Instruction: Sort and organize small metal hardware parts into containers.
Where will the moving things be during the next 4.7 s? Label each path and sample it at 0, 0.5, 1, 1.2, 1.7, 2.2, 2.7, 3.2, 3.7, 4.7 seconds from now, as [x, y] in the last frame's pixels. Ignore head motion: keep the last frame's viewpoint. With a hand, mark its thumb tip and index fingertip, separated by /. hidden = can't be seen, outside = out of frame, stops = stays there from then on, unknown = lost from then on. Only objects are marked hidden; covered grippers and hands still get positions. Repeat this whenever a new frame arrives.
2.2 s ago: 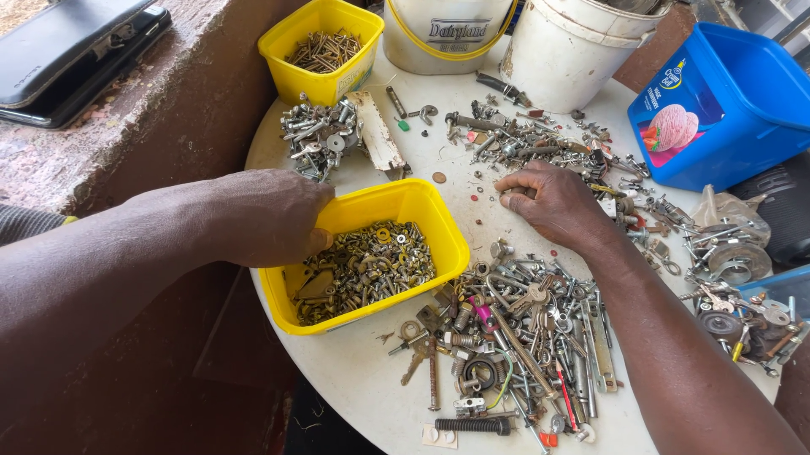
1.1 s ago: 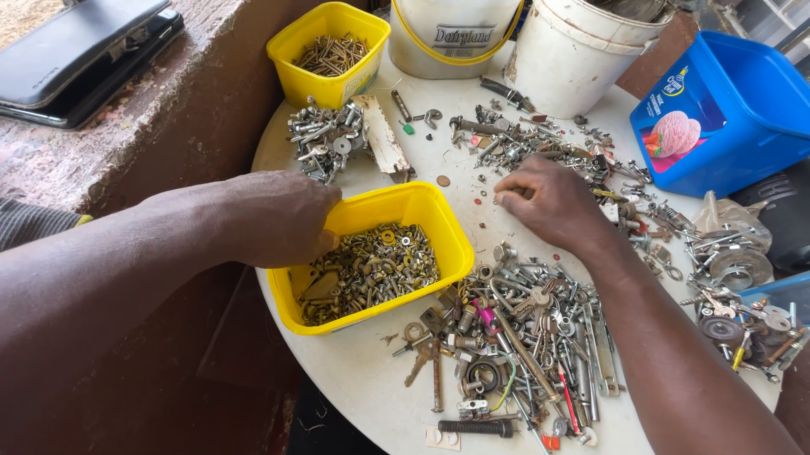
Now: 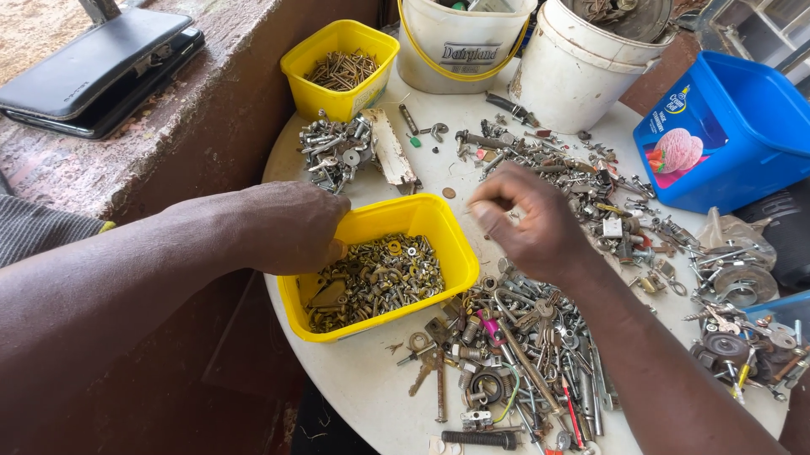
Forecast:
left hand: [347, 250]/[328, 234] [345, 248]/[328, 232] [346, 247]/[331, 231] [348, 247]/[332, 232] [348, 248]/[331, 231] [349, 249]/[328, 236] [348, 243]/[330, 234] [349, 246]/[331, 233] [345, 247]/[329, 234] [344, 245]/[341, 220]
right hand: [483, 207]/[471, 211] [490, 208]/[489, 205] [490, 200]/[492, 200] [499, 186]/[493, 182] [447, 205]/[440, 205] [489, 208]/[490, 214] [488, 209]/[491, 218] [487, 169]/[472, 181] [520, 212]/[517, 210] [586, 172]/[570, 163]

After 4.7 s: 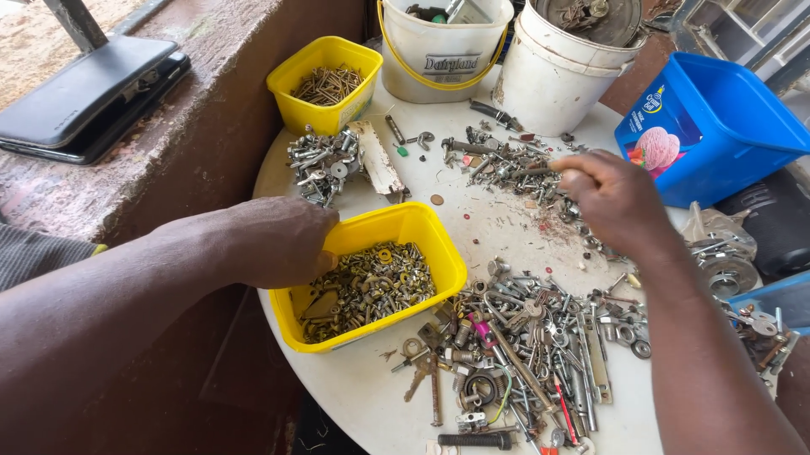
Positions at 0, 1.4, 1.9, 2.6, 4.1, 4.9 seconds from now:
left hand: [332, 259]/[329, 234] [333, 261]/[320, 246] stops
right hand: [567, 176]/[552, 168] [476, 209]/[466, 205] [560, 219]/[539, 209] [492, 220]/[459, 211] [512, 177]/[485, 167] [537, 174]/[513, 165]

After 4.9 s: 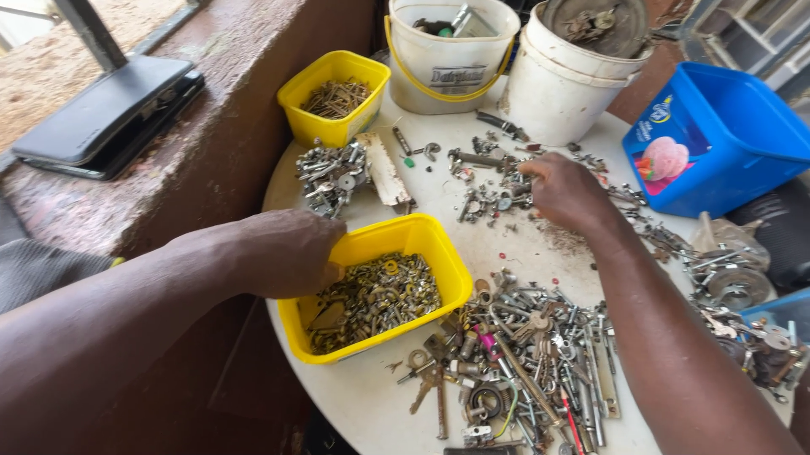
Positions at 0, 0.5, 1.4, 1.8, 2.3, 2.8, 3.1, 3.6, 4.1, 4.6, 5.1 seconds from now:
short silver bolt with washer: [505, 202] [505, 202] [475, 215] [475, 213] [498, 192] [496, 188] [484, 191] [322, 300] stops
left hand: [340, 268]/[328, 251] [339, 268]/[329, 253] [341, 266]/[330, 254] [341, 264]/[329, 253] [339, 264]/[328, 252] [339, 264]/[326, 251] [337, 262]/[326, 249] [339, 247]/[324, 255] [334, 263]/[328, 251] stops
right hand: [543, 181]/[519, 172] [532, 197]/[503, 185] [484, 203]/[474, 201] [482, 210]/[476, 204] [500, 194]/[493, 191] [502, 192]/[495, 194] [494, 189]/[483, 186] [457, 189]/[440, 183] [519, 193]/[500, 194] [470, 220]/[467, 220] [465, 207]/[456, 207]

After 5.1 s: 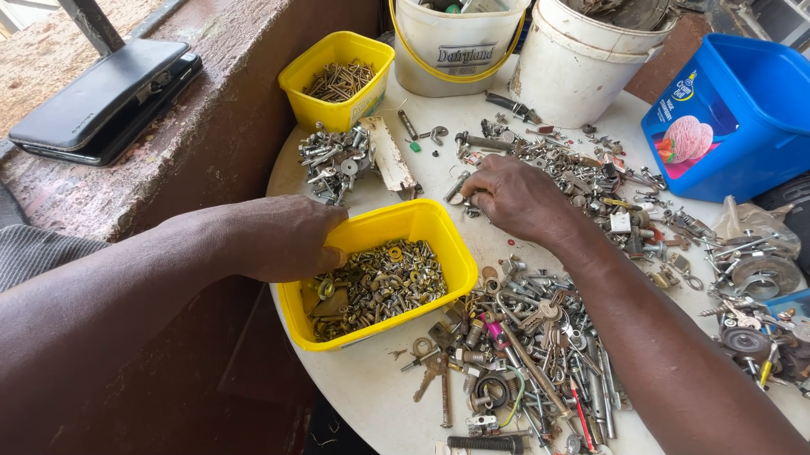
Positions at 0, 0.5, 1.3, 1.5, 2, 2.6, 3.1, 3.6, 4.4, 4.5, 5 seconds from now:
right hand: [475, 195]/[466, 196] [474, 196]/[465, 190] [495, 185]/[476, 180] [480, 203]/[462, 194] [485, 173]/[474, 157] [495, 199]/[494, 204] [494, 202]/[487, 204] [477, 195]/[470, 196] [463, 163]/[449, 167] [502, 155]/[489, 156] [474, 198]/[458, 188]

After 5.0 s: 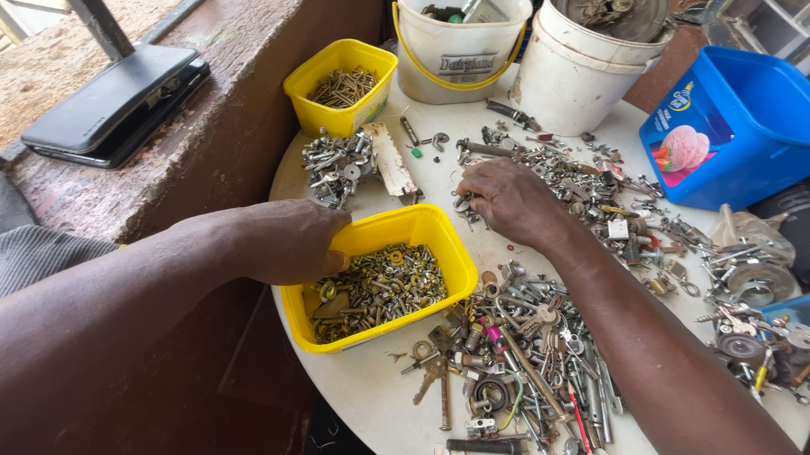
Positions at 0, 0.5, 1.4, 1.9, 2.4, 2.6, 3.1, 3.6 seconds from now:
smooth steel pin: [463, 198] [489, 164] hidden hidden hidden hidden hidden hidden
right hand: [474, 201]/[458, 192] [490, 170]/[484, 162] [536, 202]/[530, 201] [508, 216]/[508, 214] [537, 196]/[529, 187] [538, 212]/[529, 209] [525, 215]/[521, 217] [528, 213]/[522, 212]

